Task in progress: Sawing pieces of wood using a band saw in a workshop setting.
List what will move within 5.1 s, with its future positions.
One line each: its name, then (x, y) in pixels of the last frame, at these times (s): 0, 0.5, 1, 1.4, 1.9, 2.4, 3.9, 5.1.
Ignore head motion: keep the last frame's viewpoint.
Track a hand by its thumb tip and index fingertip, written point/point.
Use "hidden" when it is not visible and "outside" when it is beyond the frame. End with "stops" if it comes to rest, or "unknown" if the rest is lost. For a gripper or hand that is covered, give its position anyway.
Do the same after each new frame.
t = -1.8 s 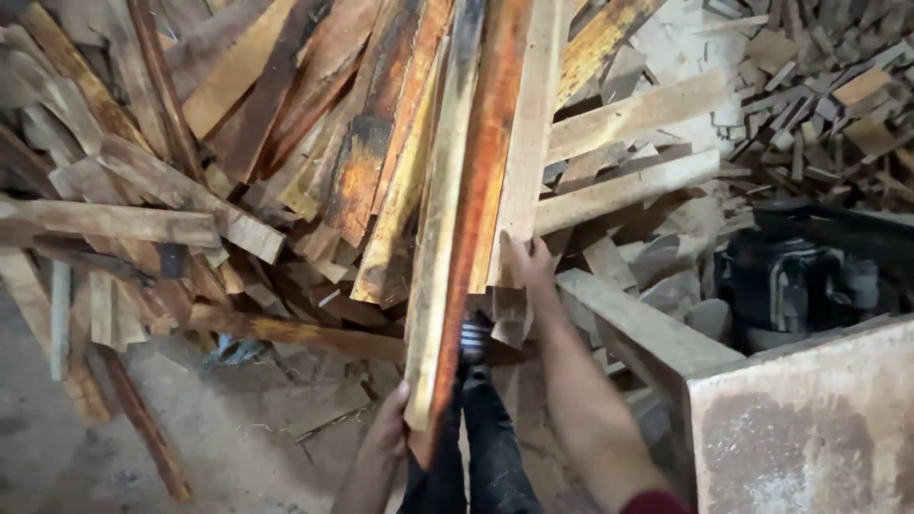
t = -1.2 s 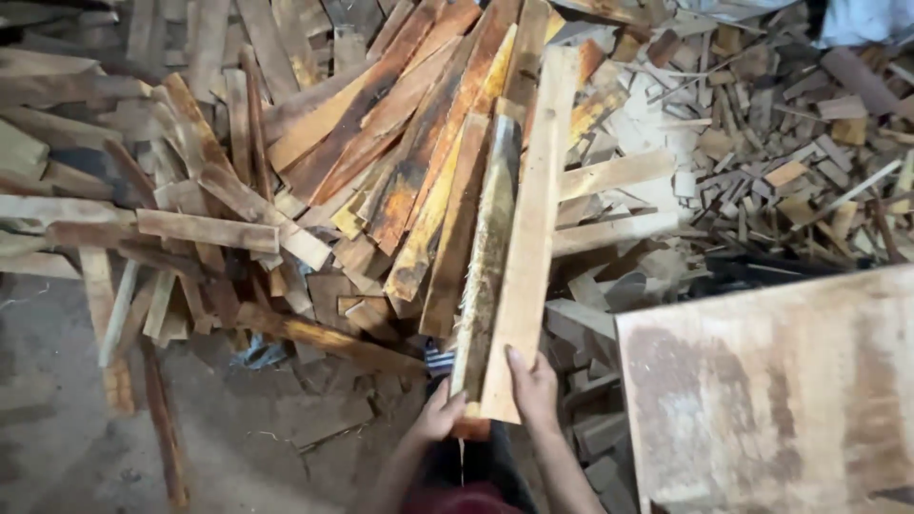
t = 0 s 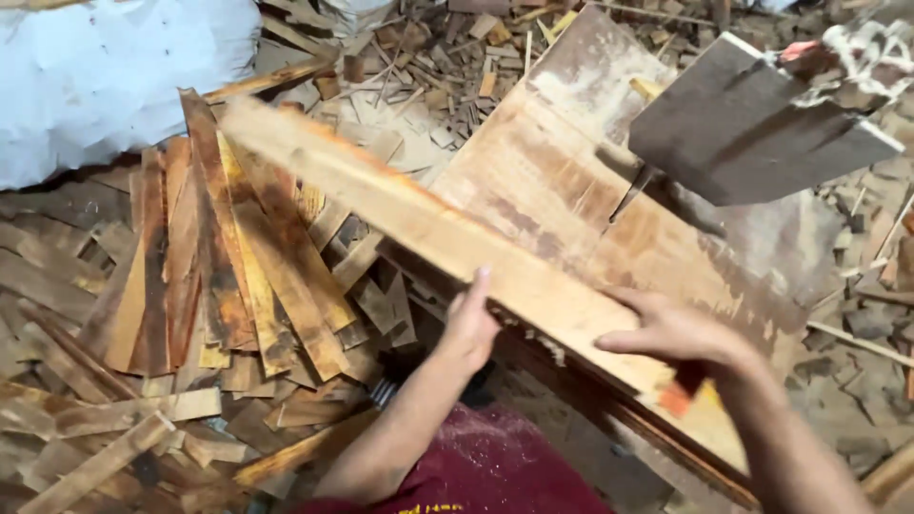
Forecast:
orange-red wooden plank: (464, 228) (619, 260) (633, 252) (600, 213) (630, 164) (597, 175) (637, 212) (645, 218)
rough yellow speckled plank: (478, 286) (622, 285) (620, 271) (589, 240) (631, 190) (602, 199) (635, 211) (646, 226)
pale narrow wooden plank: (443, 240) (585, 246) (601, 206) (570, 204) (609, 177) hidden hidden hidden
left hand: (482, 271)/(501, 271) (629, 260)/(620, 270) (615, 243)/(592, 253) (595, 216)/(568, 227) (637, 208)/(603, 221) (626, 231)/(614, 238) (584, 185)/(605, 161) (605, 209)/(628, 174)
right hand: (598, 344)/(600, 287) (753, 332)/(732, 304) (760, 296)/(742, 250) (714, 312)/(714, 272) (751, 305)/(773, 238) (701, 302)/(723, 257) (691, 279)/(697, 247) (680, 276)/(694, 258)

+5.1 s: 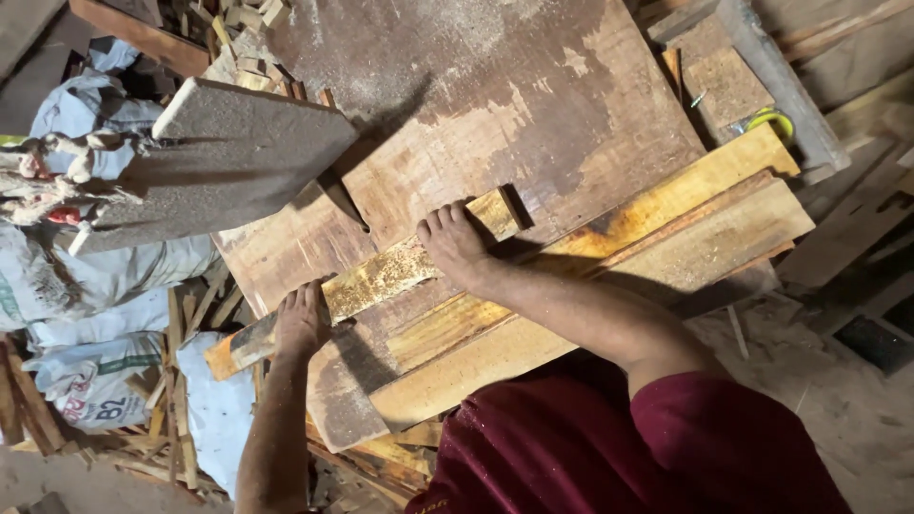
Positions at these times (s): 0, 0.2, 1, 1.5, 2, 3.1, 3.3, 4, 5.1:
orange-red wooden plank: (364, 283) (368, 287) (365, 294) (358, 294) (353, 300) (382, 278) (382, 279) (348, 297) (377, 292)
rough yellow speckled plank: (374, 280) (379, 282) (376, 287) (371, 286) (373, 287) (400, 265) (399, 265) (369, 281) (405, 293)
smooth tan wooden plank: (600, 303) (600, 303) (600, 303) (600, 303) (600, 303) (600, 303) (600, 303) (600, 303) (418, 256)
left hand: (348, 323)/(316, 279) (355, 326)/(322, 281) (356, 336)/(324, 288) (356, 327)/(322, 280) (357, 332)/(328, 283) (389, 315)/(352, 259) (355, 337)/(319, 285) (364, 352)/(323, 305) (348, 339)/(319, 294)
right hand: (446, 241)/(429, 215) (450, 243)/(431, 215) (439, 243)/(423, 223) (473, 227)/(505, 179) (485, 214)/(522, 176) (525, 175)/(550, 149) (525, 177)/(553, 141) (568, 168)/(609, 119) (561, 160)/(563, 138)

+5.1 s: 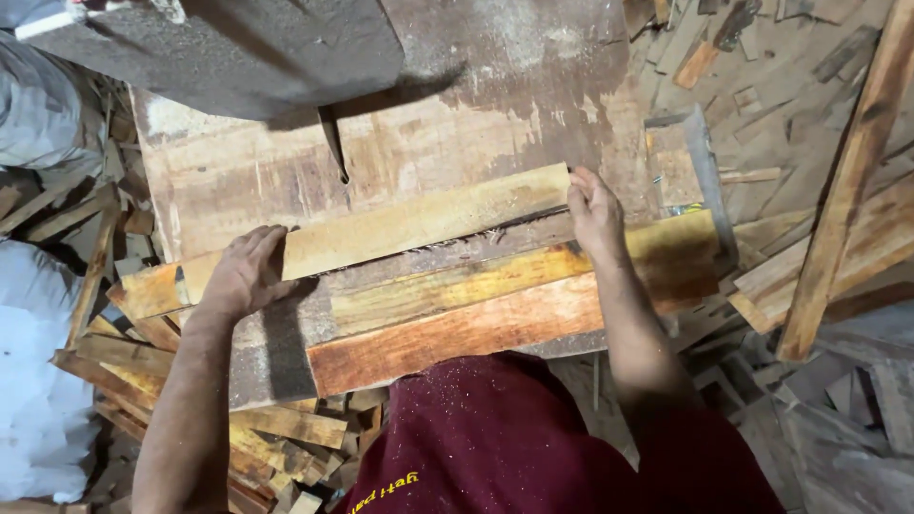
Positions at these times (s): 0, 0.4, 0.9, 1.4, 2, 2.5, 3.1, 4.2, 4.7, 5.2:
orange-red wooden plank: (350, 246) (348, 241) (353, 246) (362, 239) (371, 232) (344, 240) (360, 239) (493, 190) (488, 175) (478, 166)
rough yellow speckled plank: (378, 257) (389, 249) (392, 252) (399, 248) (408, 241) (381, 249) (396, 241) (528, 193) (520, 178) (512, 171)
smooth tan wooden plank: (383, 228) (395, 225) (420, 207) (432, 203) (444, 203) (428, 198) (448, 187) (591, 147) (587, 128) (575, 113)
left hand: (294, 285)/(280, 226) (312, 279)/(281, 227) (309, 288)/(281, 230) (326, 282)/(298, 224) (347, 266)/(328, 215) (351, 258)/(327, 208) (276, 299)/(217, 251) (387, 252)/(352, 202) (376, 230)/(335, 179) (373, 223)/(332, 173)
right hand: (574, 187)/(580, 169) (540, 189)/(554, 171) (551, 188)/(572, 177) (557, 178)/(585, 168) (562, 175)/(587, 148) (500, 197)/(527, 150) (320, 287)/(281, 224) (454, 222)/(430, 167) (447, 202)/(418, 147) (444, 196)/(413, 142)

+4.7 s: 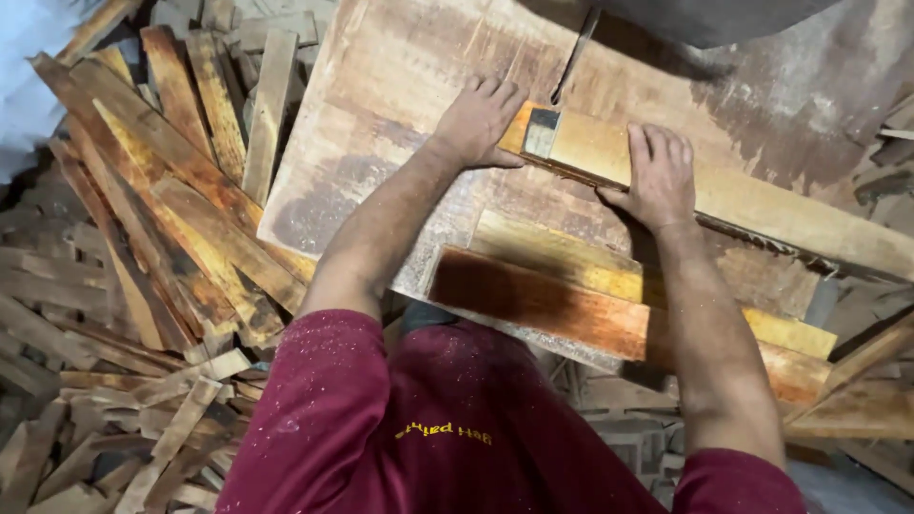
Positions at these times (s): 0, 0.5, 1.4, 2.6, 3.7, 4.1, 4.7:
orange-red wooden plank: (685, 197) (684, 183) (685, 178) (681, 166) hidden hidden hidden
rough yellow speckled plank: (718, 223) (718, 212) (711, 209) (709, 192) (741, 172) (699, 133) (629, 300)
smooth tan wooden plank: (735, 200) (707, 189) (681, 188) (652, 165) (683, 135) (671, 135) (588, 353)
short orange wood block: hidden hidden hidden hidden (488, 66) (338, 193) (348, 198)
small dark-tipped wood offcut: hidden hidden hidden hidden (550, 45) (400, 155) (377, 134)
left hand: (520, 165)/(520, 85) (521, 156)/(520, 76) (510, 142)/(521, 54) (505, 121)/(519, 30) (469, 113)/(480, 24) (363, 222)/(324, 157) (379, 242)/(356, 214)
right hand: (603, 187)/(634, 120) (604, 178)/(634, 111) (602, 168)/(639, 101) (600, 152)/(641, 78) (612, 99)/(663, 46) (709, 77)/(714, 78) (614, 270)/(630, 237)

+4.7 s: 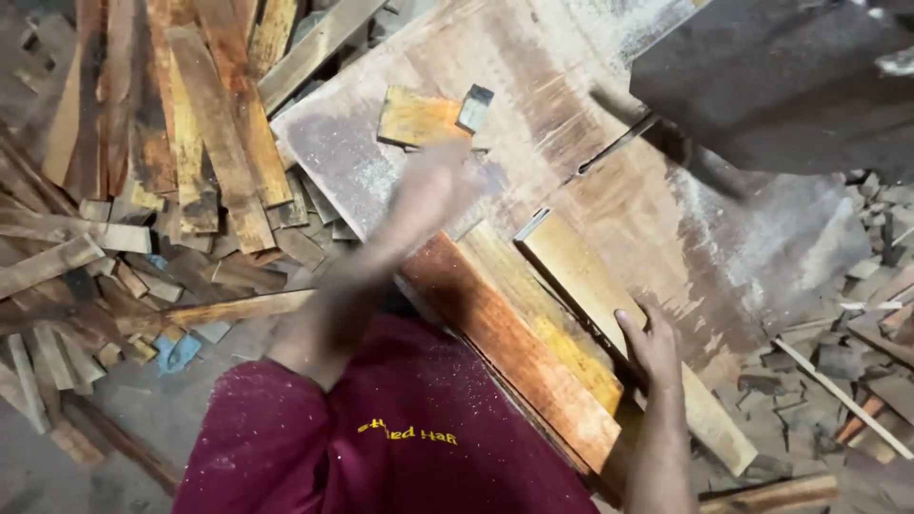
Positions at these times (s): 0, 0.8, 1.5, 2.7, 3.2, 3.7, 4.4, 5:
rough yellow speckled plank: (614, 347) (632, 364) (665, 403) (581, 381) hidden hidden hidden hidden
smooth tan wooden plank: (633, 336) (657, 354) (689, 383) (620, 380) (638, 397) stops
short orange wood block: (423, 120) (423, 120) (423, 120) (423, 120) (423, 120) (423, 120) (516, 150) (560, 201)
small dark-tipped wood offcut: (474, 109) (474, 109) (474, 109) (474, 109) (503, 96) hidden hidden hidden
left hand: (484, 177)/(472, 146) (563, 249)/(531, 242) (589, 253)/(566, 236) (493, 214)/(495, 220) (554, 133)/(543, 86) unknown
right hand: (619, 315)/(638, 300) (774, 417)/(761, 405) (784, 493)/(763, 477) unknown

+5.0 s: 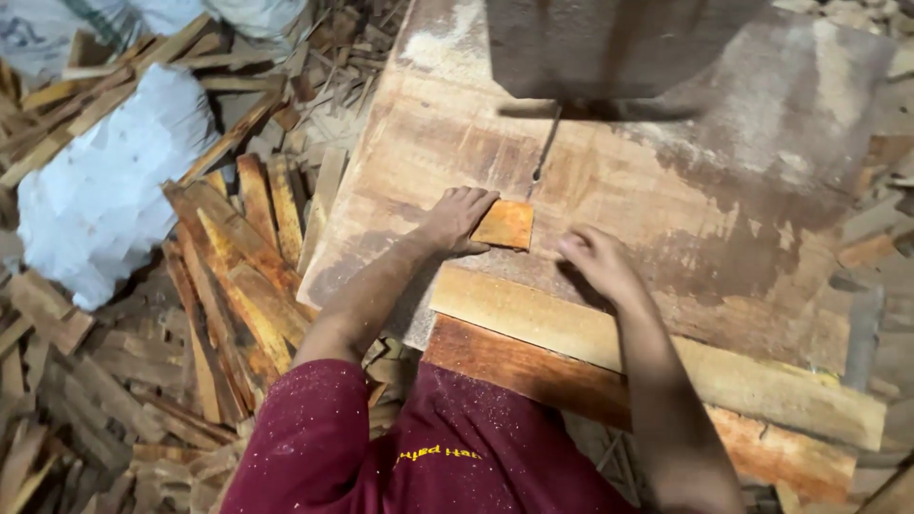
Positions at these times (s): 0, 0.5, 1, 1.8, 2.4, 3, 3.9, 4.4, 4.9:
short orange wood block: (494, 223) (511, 212) (513, 205) (539, 197) (549, 194) (550, 186) (556, 158) (561, 145) (548, 196)
left hand: (485, 247)/(489, 189) (474, 242)/(470, 186) (478, 238)/(458, 190) (510, 221)/(510, 183) (522, 222)/(525, 182) (520, 214)/(526, 176) (526, 192)/(535, 154) (533, 175)/(541, 137) (485, 215)/(493, 189)
right hand: (563, 247)/(563, 236) (536, 235)/(527, 222) (527, 237)/(530, 212) (547, 234)/(580, 192) (558, 232)/(579, 184) (558, 223)/(579, 180) (563, 201)/(587, 157) (572, 181)/(593, 140) (558, 234)/(569, 187)

